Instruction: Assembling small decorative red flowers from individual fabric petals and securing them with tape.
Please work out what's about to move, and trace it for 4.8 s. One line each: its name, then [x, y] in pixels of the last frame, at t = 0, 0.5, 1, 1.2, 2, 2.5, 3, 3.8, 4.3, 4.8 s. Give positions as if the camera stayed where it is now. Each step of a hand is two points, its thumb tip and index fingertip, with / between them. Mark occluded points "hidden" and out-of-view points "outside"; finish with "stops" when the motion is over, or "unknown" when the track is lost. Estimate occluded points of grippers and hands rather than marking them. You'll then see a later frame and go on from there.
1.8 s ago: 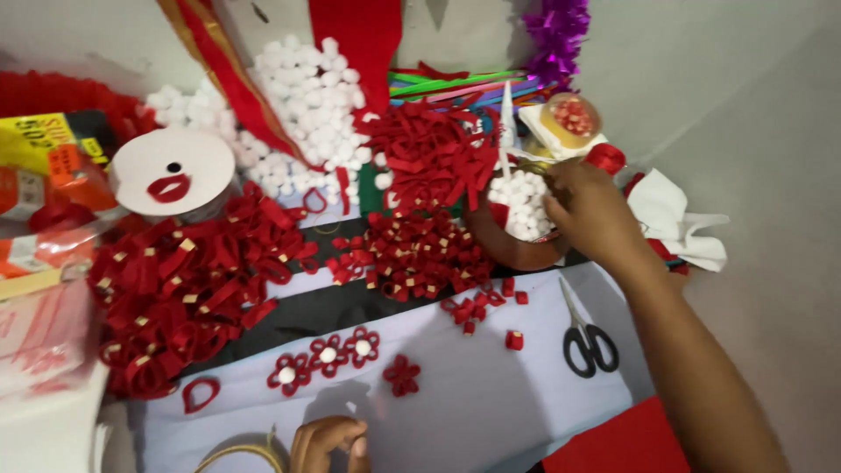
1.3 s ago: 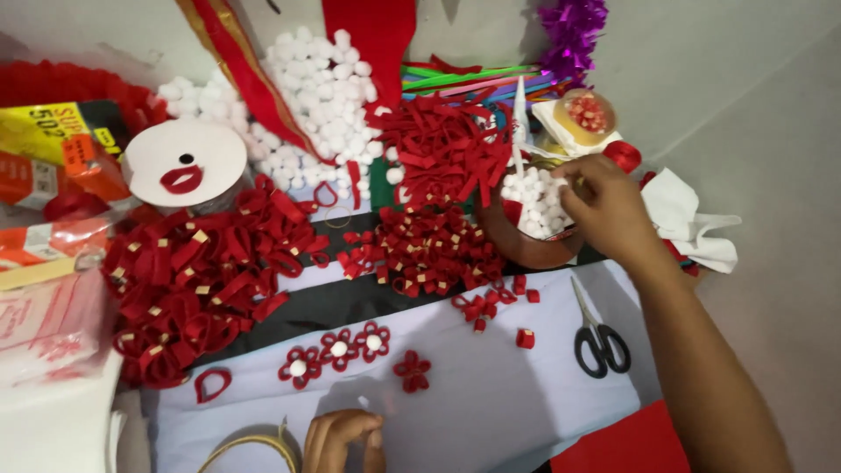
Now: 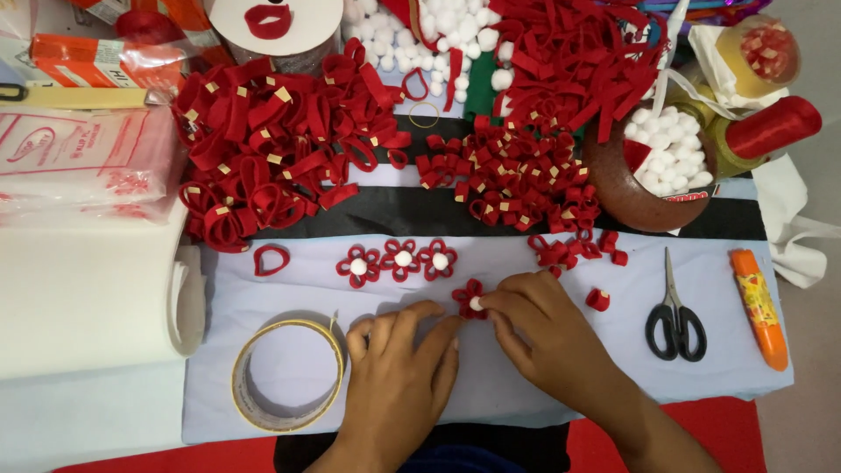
left hand: [453, 342]/[459, 320] [454, 343]/[456, 325] [440, 366]/[441, 358] [458, 350]/[454, 317] [487, 319]/[470, 271] [486, 315]/[473, 274] [488, 317]/[475, 277] [491, 327]/[477, 274] [466, 340]/[445, 293] [466, 338]/[447, 295]
right hand: [493, 314]/[478, 301] [537, 307]/[523, 292] [617, 337]/[605, 329] [550, 350]/[536, 338] [516, 354]/[500, 330] [516, 353]/[501, 332] [515, 351]/[502, 331] [514, 351]/[501, 330] [512, 351]/[499, 331] [493, 343]/[496, 296]

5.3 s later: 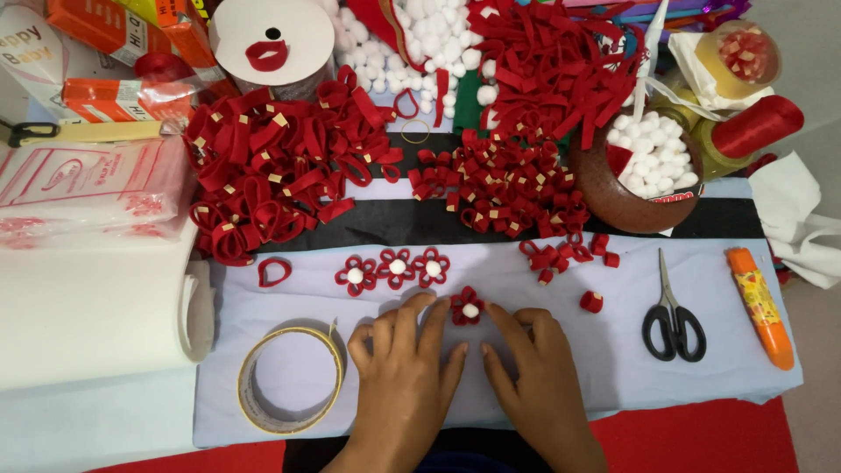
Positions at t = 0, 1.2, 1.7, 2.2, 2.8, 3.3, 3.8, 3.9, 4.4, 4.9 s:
roll of yellowish tape: [290, 378] [285, 378] [285, 356] [290, 361] [298, 369] [298, 369] [298, 369] [298, 369] [298, 369] [289, 364]
small red fabric petal loop: hidden hidden hidden hidden [492, 216] [491, 222] [527, 204] [528, 203] [494, 238] [502, 228]
left hand: [463, 345]/[444, 301] [338, 398]/[326, 386] [343, 365]/[325, 348] [419, 305]/[400, 270] [434, 244]/[434, 233] [457, 254]/[451, 242] [454, 257]/[451, 239] [454, 256]/[451, 239] [460, 254]/[456, 227] [286, 327]/[277, 291]
right hand: [485, 348]/[489, 301] [511, 344]/[501, 318] [541, 313]/[526, 287] [490, 238]/[475, 214] [508, 220]/[506, 223] [506, 224]/[499, 220] [537, 211]/[541, 201] [542, 215]/[546, 203] [506, 234]/[501, 231] [514, 226]/[514, 227]

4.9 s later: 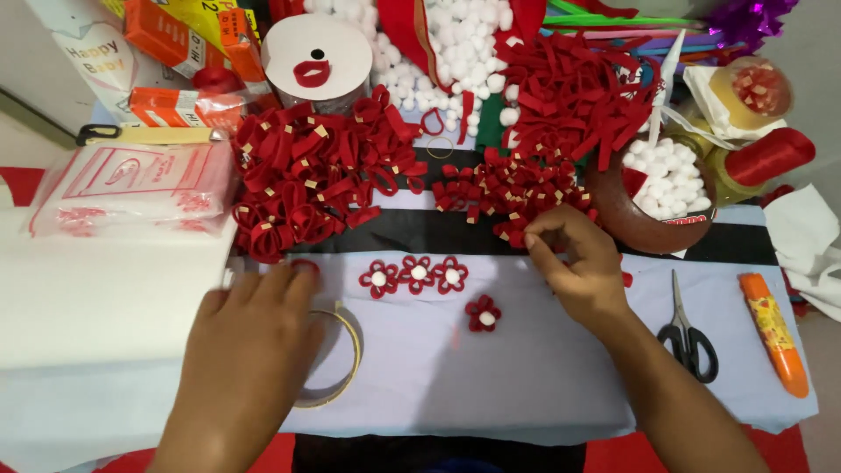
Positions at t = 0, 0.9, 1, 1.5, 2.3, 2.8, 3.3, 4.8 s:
roll of yellowish tape: [315, 355] [152, 287] stops
small red fabric petal loop: [519, 239] [522, 234] [521, 235] [517, 238] [508, 243] [509, 248] [517, 242] [485, 267]
left hand: [312, 321]/[306, 286] [74, 291]/[15, 260] [143, 289]/[86, 257] [488, 206]/[492, 202] [509, 254]/[493, 238] [504, 245]/[506, 237] [515, 253]/[518, 229] [477, 241]/[479, 224]
right hand: [530, 237]/[531, 239] [532, 231]/[531, 233] [532, 232]/[531, 235] [524, 236]/[527, 236] [511, 245]/[507, 243] [515, 247]/[511, 249] [518, 249]/[515, 253] [493, 263]/[504, 267]

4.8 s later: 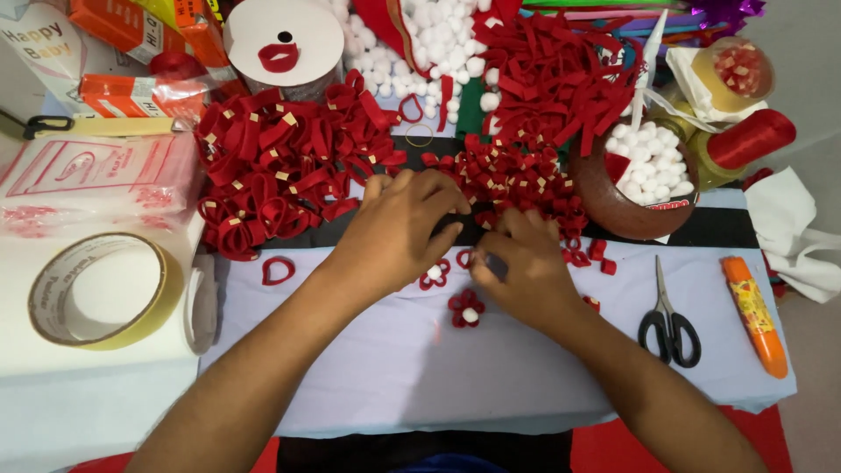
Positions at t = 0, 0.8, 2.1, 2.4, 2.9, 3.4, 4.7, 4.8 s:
small red fabric petal loop: hidden hidden [496, 223] [495, 223] [496, 224] [493, 218] [469, 204] [475, 208]
left hand: [456, 233]/[458, 214] [457, 232]/[458, 214] [454, 215]/[455, 207] [455, 215]/[457, 207] [484, 233]/[484, 216] [485, 225]/[481, 215] [461, 203]/[449, 196] [465, 213]/[454, 205]
right hand: [474, 254]/[486, 259] [465, 262]/[462, 260] [511, 214]/[516, 209] [509, 218]/[512, 213] [508, 226]/[500, 216] [512, 224]/[506, 208] [504, 224]/[491, 207] [505, 230]/[493, 218]

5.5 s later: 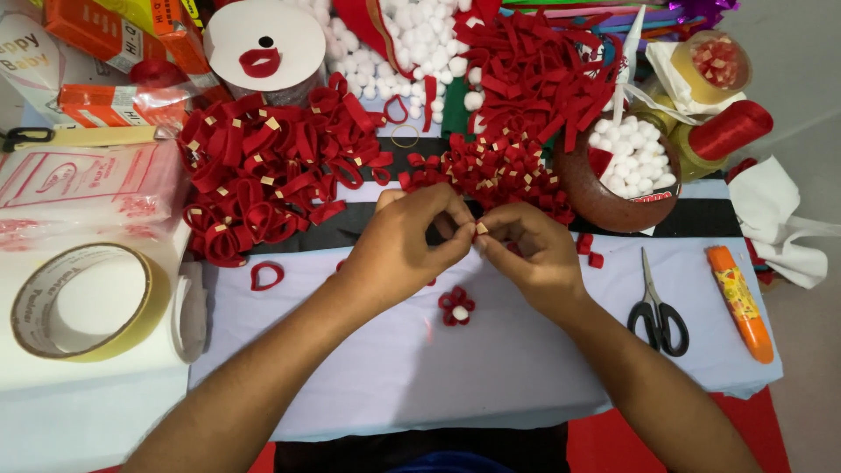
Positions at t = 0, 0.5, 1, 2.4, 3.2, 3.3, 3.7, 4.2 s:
small red fabric petal loop: [480, 229] [483, 227] [478, 227] [466, 262] stops
left hand: [474, 234]/[469, 226] [475, 239]/[475, 226] [475, 238]/[477, 224] [463, 244]/[438, 254] [454, 250]/[439, 257] [449, 252]/[437, 254] [445, 258]/[442, 258] [453, 249]/[444, 249]
right hand: [481, 239]/[478, 222] [490, 230]/[495, 219] [478, 236]/[483, 226] [464, 273]/[472, 270] [467, 265]/[476, 260] stops

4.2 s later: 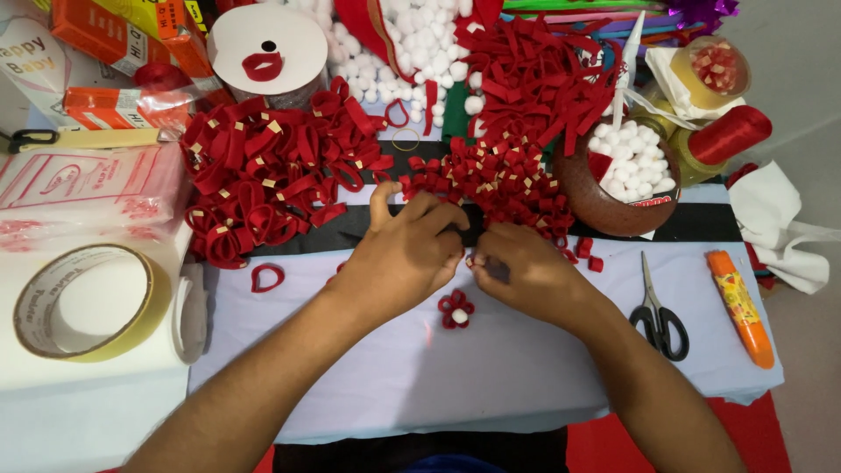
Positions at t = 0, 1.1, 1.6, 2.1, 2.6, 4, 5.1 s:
left hand: [455, 252]/[446, 252] [456, 253]/[448, 254] [455, 253]/[449, 253] [462, 254]/[458, 247] [454, 241]/[448, 242] [471, 229]/[470, 216] [482, 226]/[479, 219]
right hand: [472, 267]/[482, 265] [471, 261]/[482, 260] [472, 262]/[482, 261] [470, 261]/[478, 255] [475, 269]/[479, 249] [497, 226]/[493, 211] [504, 229]/[514, 209]

